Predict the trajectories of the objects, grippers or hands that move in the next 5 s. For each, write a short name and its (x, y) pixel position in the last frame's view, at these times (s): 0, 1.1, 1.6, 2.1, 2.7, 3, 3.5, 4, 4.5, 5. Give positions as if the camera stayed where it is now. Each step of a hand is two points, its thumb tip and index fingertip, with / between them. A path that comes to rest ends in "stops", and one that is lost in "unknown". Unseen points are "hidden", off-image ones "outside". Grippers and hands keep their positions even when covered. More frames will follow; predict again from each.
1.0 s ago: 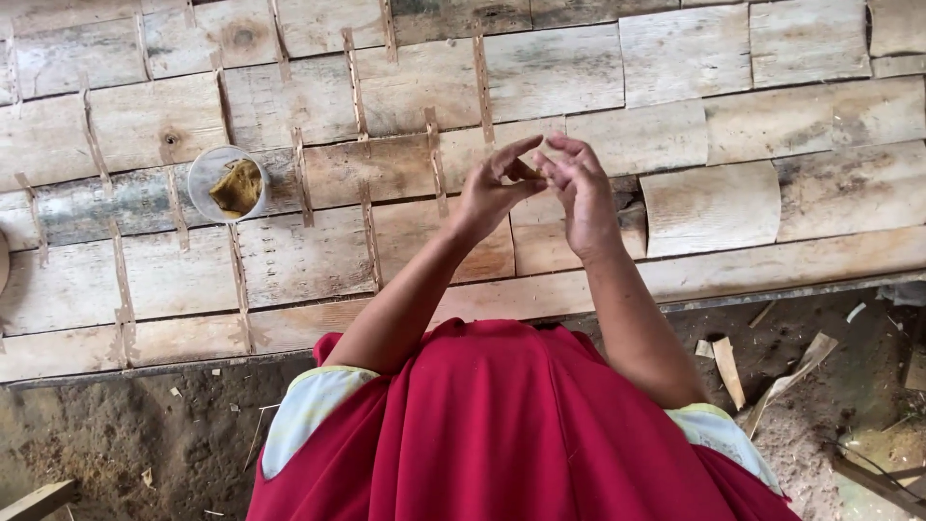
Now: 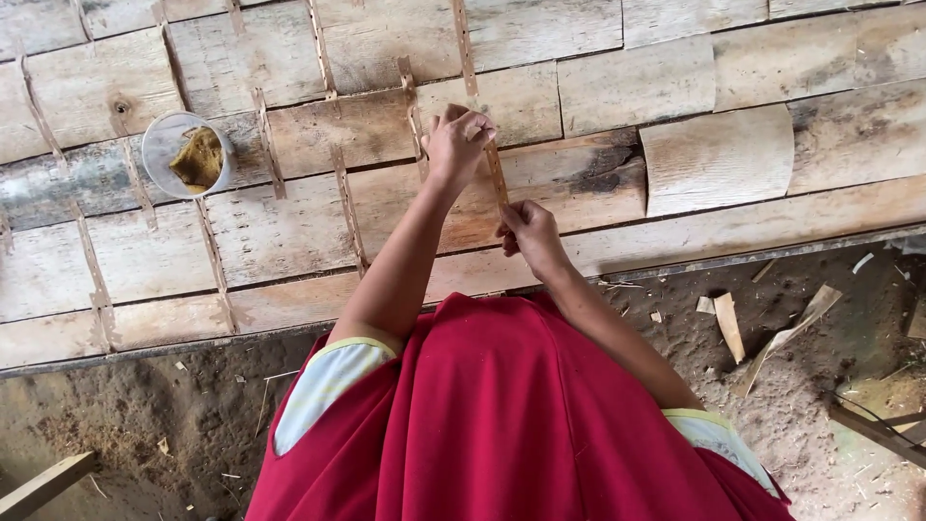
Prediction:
brown paper tape strip: (496, 177) (492, 162) (508, 185) (505, 189) (509, 188) stops
left hand: (491, 132)/(489, 129) (473, 114)/(474, 92) (503, 176)/(500, 139) (505, 199)/(505, 140) (510, 201)/(488, 127) (513, 204)/(492, 129) (518, 202)/(498, 125) (524, 175)/(510, 121) (517, 181)/(501, 123) (414, 220)/(415, 197)
right hand: (500, 211)/(501, 218) (499, 210)/(500, 228) (503, 208)/(503, 227) (502, 216)/(511, 234) (501, 156)/(525, 124) (492, 132)/(532, 123) (505, 147)/(533, 109) (504, 193)/(527, 132) (502, 213)/(529, 154) (420, 185)/(415, 173)

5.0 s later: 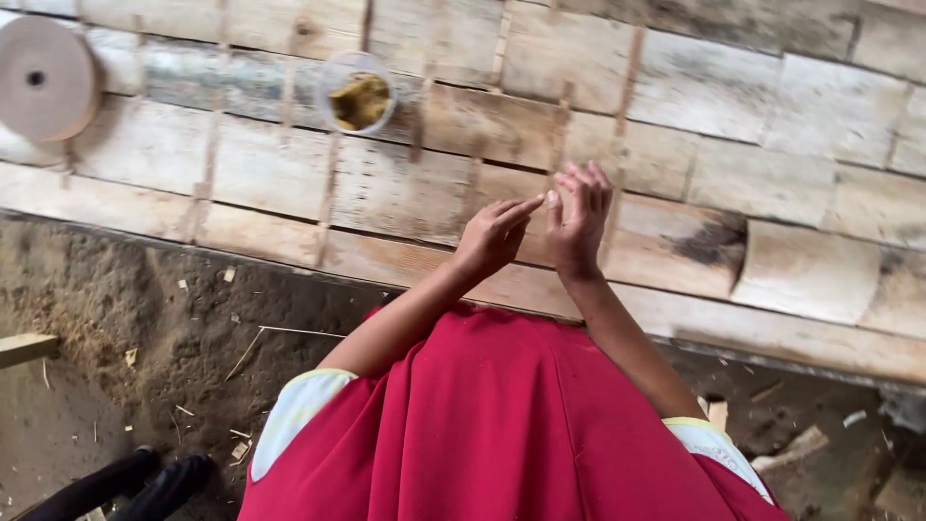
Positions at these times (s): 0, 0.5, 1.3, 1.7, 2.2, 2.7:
large roll of brown paper tape: (36, 78) (36, 78) (36, 78) (25, 142) (50, 140) outside
left hand: (525, 219)/(544, 199) (296, 200)/(294, 179) (132, 176)/(72, 134) (81, 179)/(44, 126) outside/(32, 128) outside
right hand: (549, 191)/(552, 180) (303, 176)/(288, 165) (111, 154)/(93, 144) (54, 98)/(58, 93) (80, 86)/(87, 91) (51, 150)/(94, 126)

